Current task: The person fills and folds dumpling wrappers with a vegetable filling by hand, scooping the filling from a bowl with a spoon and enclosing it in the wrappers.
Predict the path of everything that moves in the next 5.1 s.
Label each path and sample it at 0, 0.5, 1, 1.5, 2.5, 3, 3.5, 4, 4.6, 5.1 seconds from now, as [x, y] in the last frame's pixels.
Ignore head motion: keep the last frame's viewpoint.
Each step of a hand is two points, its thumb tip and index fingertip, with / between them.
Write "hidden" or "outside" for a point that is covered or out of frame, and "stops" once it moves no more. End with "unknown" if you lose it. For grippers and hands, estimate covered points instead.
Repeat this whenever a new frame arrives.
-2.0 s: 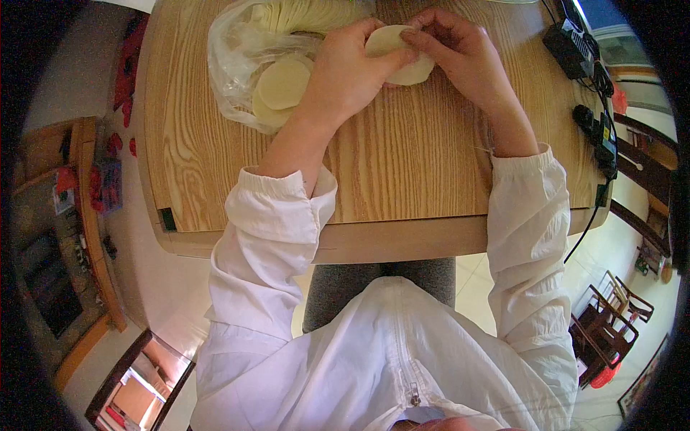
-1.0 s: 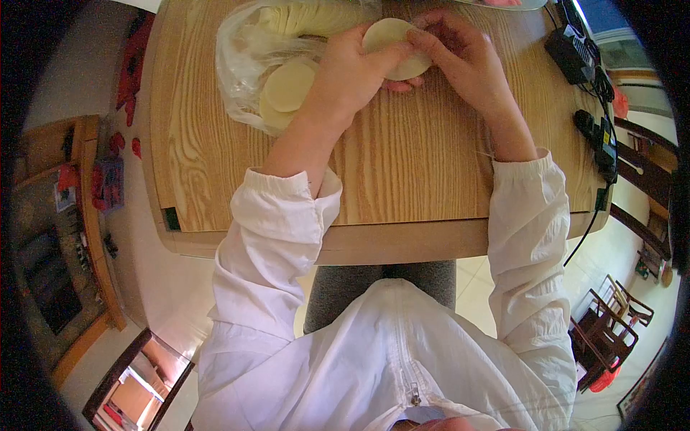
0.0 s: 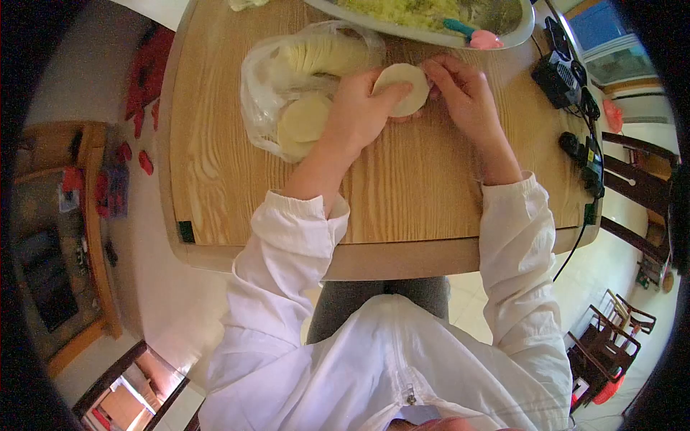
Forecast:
round dumpling wrapper: [401, 89] [394, 88] [404, 90] [406, 90] [464, 113] [561, 190] [564, 190] [560, 192] [566, 193] [571, 192]
left hand: [407, 85]/[408, 83] [397, 82]/[398, 82] [398, 83]/[407, 75] [397, 76]/[408, 75] [458, 99]/[468, 102] [564, 180]/[565, 183] [566, 180]/[565, 183] [560, 183]/[559, 184] [568, 186]/[564, 186] [573, 191]/[566, 183]
right hand: [427, 67]/[420, 69] [434, 64]/[422, 62] [423, 79]/[425, 74] [440, 78]/[434, 81] unknown

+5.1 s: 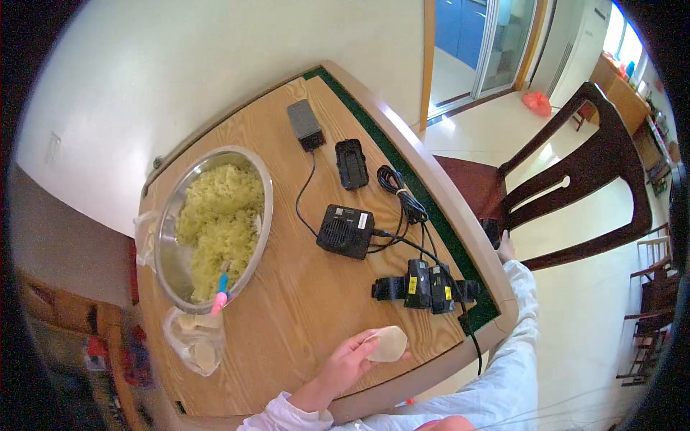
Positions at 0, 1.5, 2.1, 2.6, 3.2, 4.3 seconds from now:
round dumpling wrapper: [386, 344] [223, 328] [232, 335] [233, 333] [231, 334] [232, 328]
left hand: [377, 348]/[385, 333] [212, 327]/[223, 319] [227, 329]/[241, 324] [222, 330]/[237, 323] [220, 329]/[236, 325] [218, 327]/[229, 318]
right hand: [485, 252]/[507, 231] [200, 348]/[218, 360] [226, 324]/[243, 336] [229, 313]/[243, 321] [232, 303]/[240, 308] [226, 316]/[234, 316]

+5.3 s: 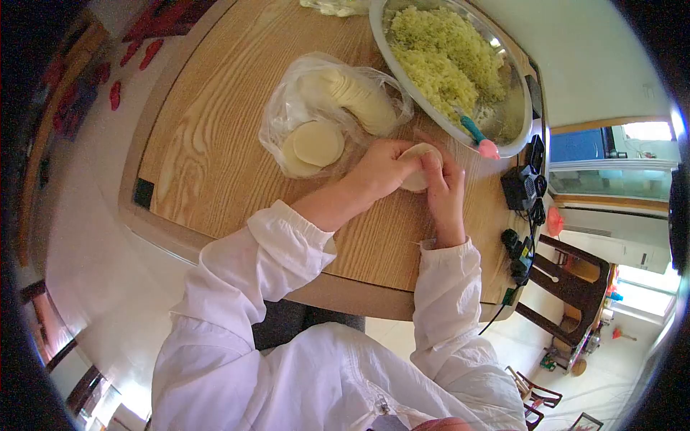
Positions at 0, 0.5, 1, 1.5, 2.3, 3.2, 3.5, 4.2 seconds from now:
round dumpling wrapper: [418, 167] [419, 172] [419, 167] [418, 163] [415, 161] [408, 148] stops
left hand: [427, 160]/[428, 163] [425, 167]/[422, 170] [428, 160]/[424, 157] [427, 159]/[426, 154] [426, 157]/[425, 157] [416, 142]/[420, 143] stops
right hand: [429, 150]/[415, 151] [429, 149]/[408, 153] [431, 153]/[413, 150] [431, 151]/[412, 147] [456, 145]/[440, 139] [444, 173]/[455, 169] [449, 162]/[457, 178] [448, 162]/[457, 175]

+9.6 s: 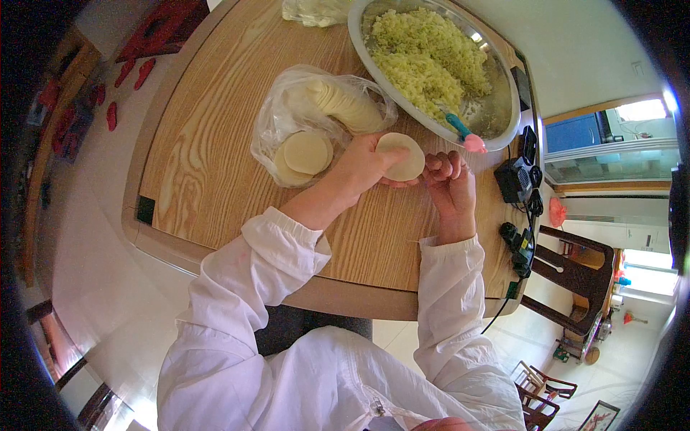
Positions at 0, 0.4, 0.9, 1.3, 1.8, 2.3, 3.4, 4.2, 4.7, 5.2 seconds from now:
right hand: [449, 158]/[457, 175] [447, 160]/[457, 175] [449, 158]/[457, 175] [450, 158]/[457, 176] [450, 158]/[456, 177] [448, 160]/[456, 176] [438, 176]/[447, 141] stops

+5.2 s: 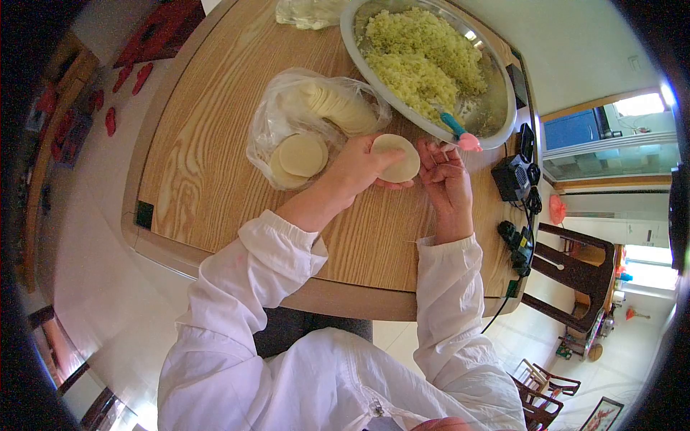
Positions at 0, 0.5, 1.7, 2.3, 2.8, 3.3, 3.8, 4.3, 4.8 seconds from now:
right hand: [434, 178]/[438, 141] [435, 176]/[438, 140] [436, 159]/[447, 179] [444, 157]/[453, 175] [442, 159]/[452, 173] [418, 148]/[409, 149] [419, 149]/[414, 150] [411, 150]/[407, 150] [407, 153]/[406, 152]

